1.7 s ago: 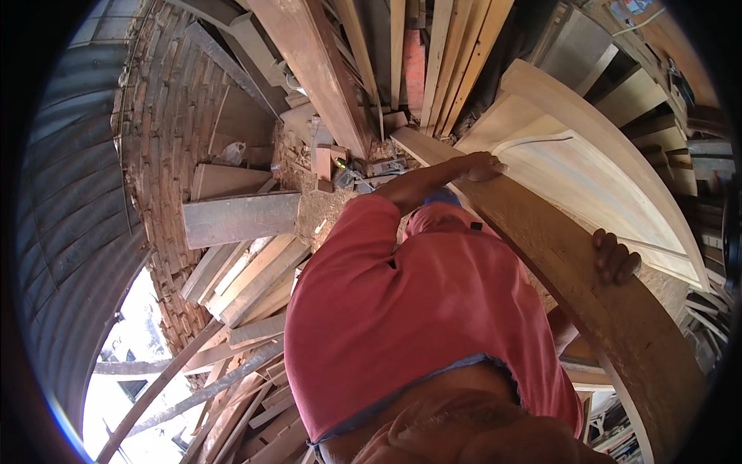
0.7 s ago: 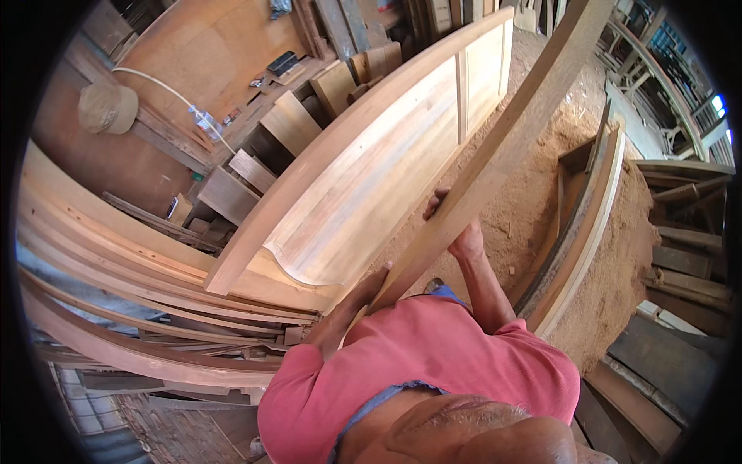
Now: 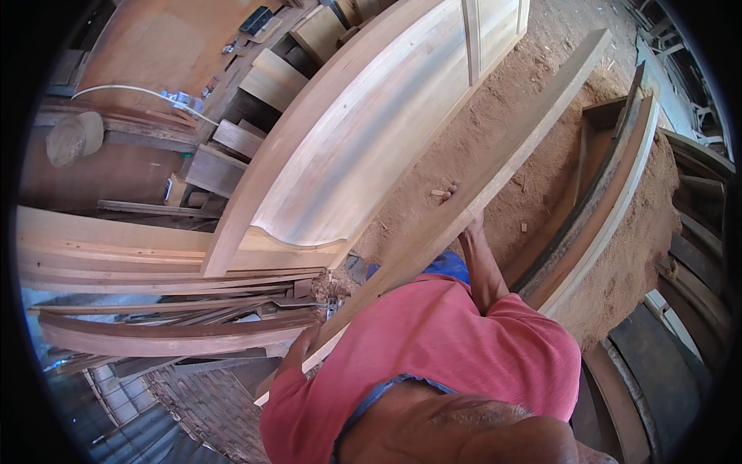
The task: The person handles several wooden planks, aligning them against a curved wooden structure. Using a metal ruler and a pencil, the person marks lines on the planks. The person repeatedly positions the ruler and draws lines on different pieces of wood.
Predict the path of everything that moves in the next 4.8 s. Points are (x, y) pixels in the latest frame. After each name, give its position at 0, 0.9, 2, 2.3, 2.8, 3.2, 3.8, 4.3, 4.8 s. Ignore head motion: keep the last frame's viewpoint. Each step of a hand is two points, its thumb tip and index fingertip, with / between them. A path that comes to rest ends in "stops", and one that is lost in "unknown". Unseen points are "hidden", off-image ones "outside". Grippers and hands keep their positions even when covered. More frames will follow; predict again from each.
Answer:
long flat wooden plank: (458, 211) (450, 201) (375, 225) (442, 246) (465, 257) (473, 266) (408, 236) (426, 256) (455, 290)
left hand: (324, 313)/(326, 316) (455, 183)/(461, 199) (319, 260)/(346, 259) (342, 351)/(360, 304) (400, 341)/(401, 322) (411, 343)/(415, 333) (327, 265)/(378, 256) (380, 276)/(420, 298) (438, 277)/(497, 294)
right hand: (470, 185)/(456, 181) (433, 248)/(413, 253) (388, 227)/(368, 219) (453, 250)/(428, 240) (480, 266)/(449, 236) (485, 279)/(447, 248) (427, 245)/(412, 236) (463, 288)/(468, 248) (387, 356)/(480, 357)

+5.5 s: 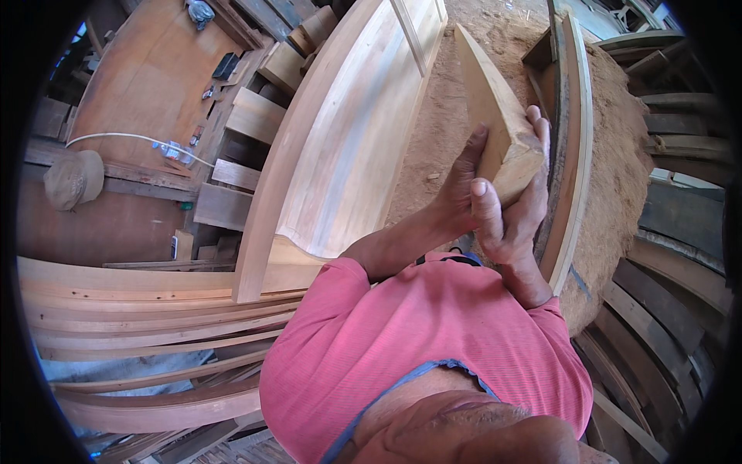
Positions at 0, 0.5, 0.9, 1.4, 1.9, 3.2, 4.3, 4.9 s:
long flat wooden plank: (493, 99) (470, 106) (464, 106) (501, 90) (492, 83) (585, 102) (558, 106) (558, 84)
left hand: (470, 124)/(518, 128) (443, 111)/(486, 114) (445, 115)/(475, 120) (503, 153)/(484, 88) (495, 147)/(482, 89) (594, 228)/(620, 197) (542, 92)/(538, 106) (537, 83)/(544, 103)
right hand: (474, 182)/(539, 126) (466, 210)/(527, 122) (459, 186)/(482, 132) (491, 147)/(500, 138) (485, 144)/(490, 139) (651, 240)/(662, 228) (674, 290)/(679, 274) (675, 281)/(675, 269)

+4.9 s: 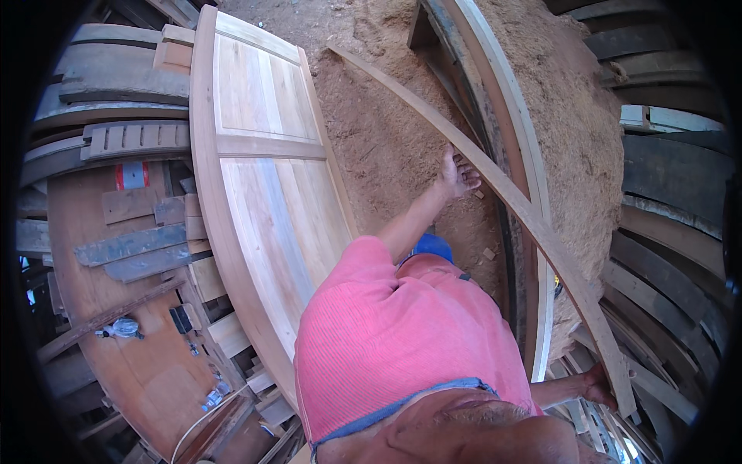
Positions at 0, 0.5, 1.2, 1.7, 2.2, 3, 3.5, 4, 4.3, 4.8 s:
long flat wooden plank: (481, 160) (527, 264) (498, 276) (460, 254) (454, 252) (447, 229) (466, 79) (627, 185) (607, 284) (582, 233)
left hand: (449, 142)/(469, 154) (435, 148)/(457, 152) (447, 202)/(461, 205) (437, 236)/(452, 240) (411, 210)/(431, 224) (405, 159)/(427, 166) outside/(473, 29) (693, 180)/(666, 153) (615, 273)/(613, 238) (600, 239)/(589, 221)
right hand: (612, 413)/(633, 373) (590, 437)/(611, 401) (565, 445)/(567, 437) (473, 270)/(492, 262) (482, 316)/(495, 308) (468, 330)/(482, 319) (467, 252)/(480, 236) (636, 411)/(692, 339) (625, 345)/(630, 328) (584, 293)/(578, 283)

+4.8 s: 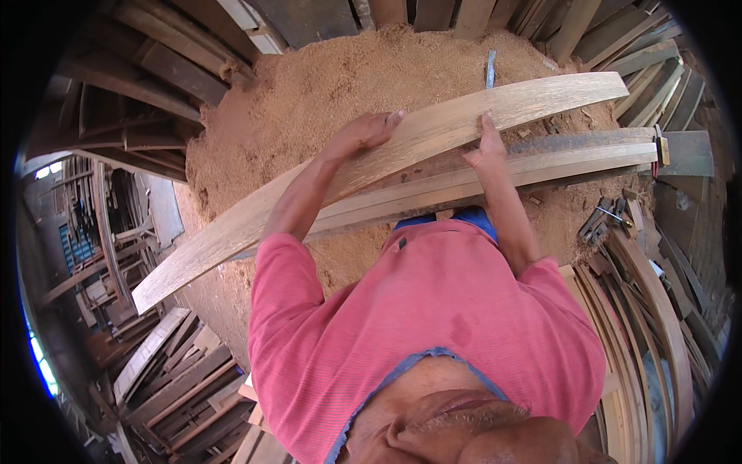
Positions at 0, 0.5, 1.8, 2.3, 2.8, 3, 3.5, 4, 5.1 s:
long flat wooden plank: (400, 145) (403, 128) (376, 118) (393, 121) (433, 84) stops
thick pale wooden plank: (429, 191) (429, 191) (429, 191) (429, 191) (429, 191) (429, 191) (429, 191) (429, 191) (538, 171)
black pencil: hidden hidden (459, 157) (455, 144) (461, 132) (485, 139) (598, 213) (618, 207) hidden
left hand: (403, 114)/(390, 117) (392, 104)/(386, 107) (362, 128)/(369, 106) (376, 148)/(374, 126) (437, 179)/(436, 151) (464, 201)/(477, 171) (518, 186)/(533, 156) (560, 170)/(577, 145) (591, 175)/(605, 143)
right hand: (486, 111)/(477, 112) (453, 104)/(447, 105) (456, 144)/(461, 147) (453, 138)/(450, 137) (464, 123)/(457, 127) (491, 125)/(485, 128) (596, 211)/(591, 213) (619, 208)/(614, 211) (641, 130)/(639, 133)

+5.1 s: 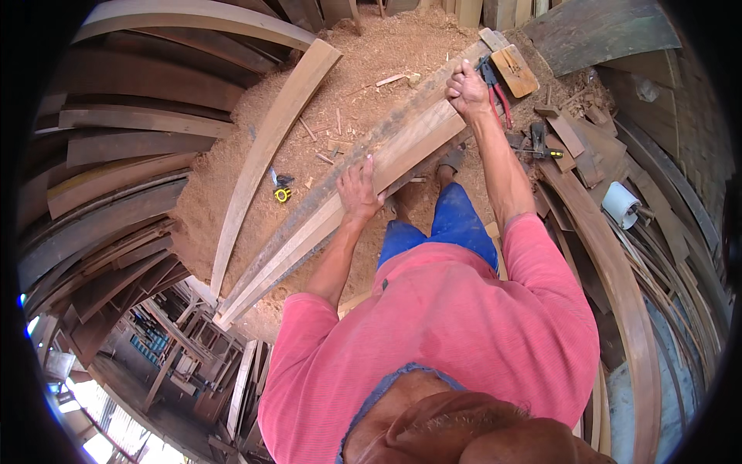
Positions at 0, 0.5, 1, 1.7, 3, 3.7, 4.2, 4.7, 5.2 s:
thick pale wooden plank: (348, 200) (340, 208) (345, 210) (350, 205) (335, 228) (339, 224) (334, 231) (347, 224) (348, 207)
metal try square ruler: (274, 176) (274, 176) (274, 176) (274, 176) (280, 172) (283, 167) (295, 165) (317, 163) (295, 103)
left hand: (383, 192)/(370, 155) (381, 192)/(367, 158) (387, 192)/(372, 152) (380, 192)/(378, 154) (300, 181)/(300, 174) (309, 162)/(302, 155) (305, 193)/(299, 178) (353, 156)/(350, 142) (265, 119)/(273, 115)
right hand: (461, 57)/(456, 68) (475, 61)/(468, 73) (477, 104)/(479, 112) (444, 127)/(445, 134) (474, 135)/(471, 151) (470, 129)/(471, 147) (476, 127)/(472, 134) (481, 130)/(478, 137) (452, 131)/(455, 143)

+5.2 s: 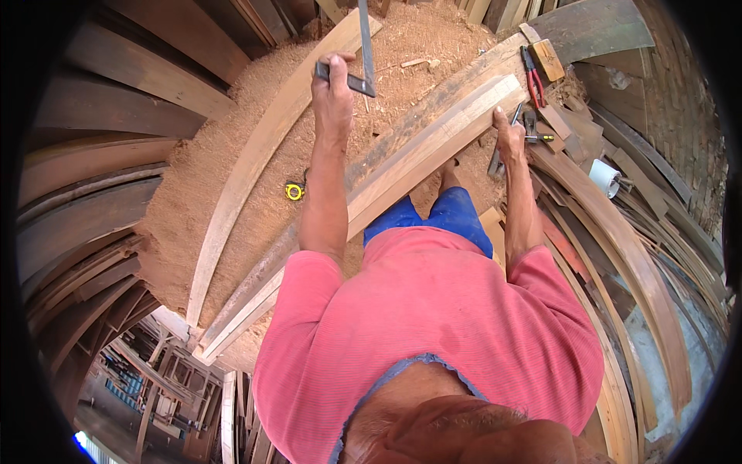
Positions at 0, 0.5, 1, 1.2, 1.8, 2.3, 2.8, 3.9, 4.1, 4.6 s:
black pencil: (516, 115) (514, 125) (515, 137) (511, 137) (500, 115) (508, 114) (509, 114) (524, 101) (537, 113) (538, 114)
metal try square ruler: (366, 52) (476, 74) (476, 103) (474, 98) (465, 74) (470, 71) stops
left hand: (337, 59)/(343, 59) (476, 125)/(483, 120) (482, 132)/(477, 98) (479, 132)/(477, 100) (484, 137)/(497, 105) (491, 130)/(501, 107) stops
right hand: (497, 107)/(495, 120) (498, 126)/(490, 134) (500, 142)/(496, 138) (498, 142)/(494, 138) (486, 120)/(482, 118) (492, 118)/(490, 115) (493, 118)/(491, 116) (518, 97)/(512, 92) (531, 109)/(527, 108) (545, 117)/(535, 103)

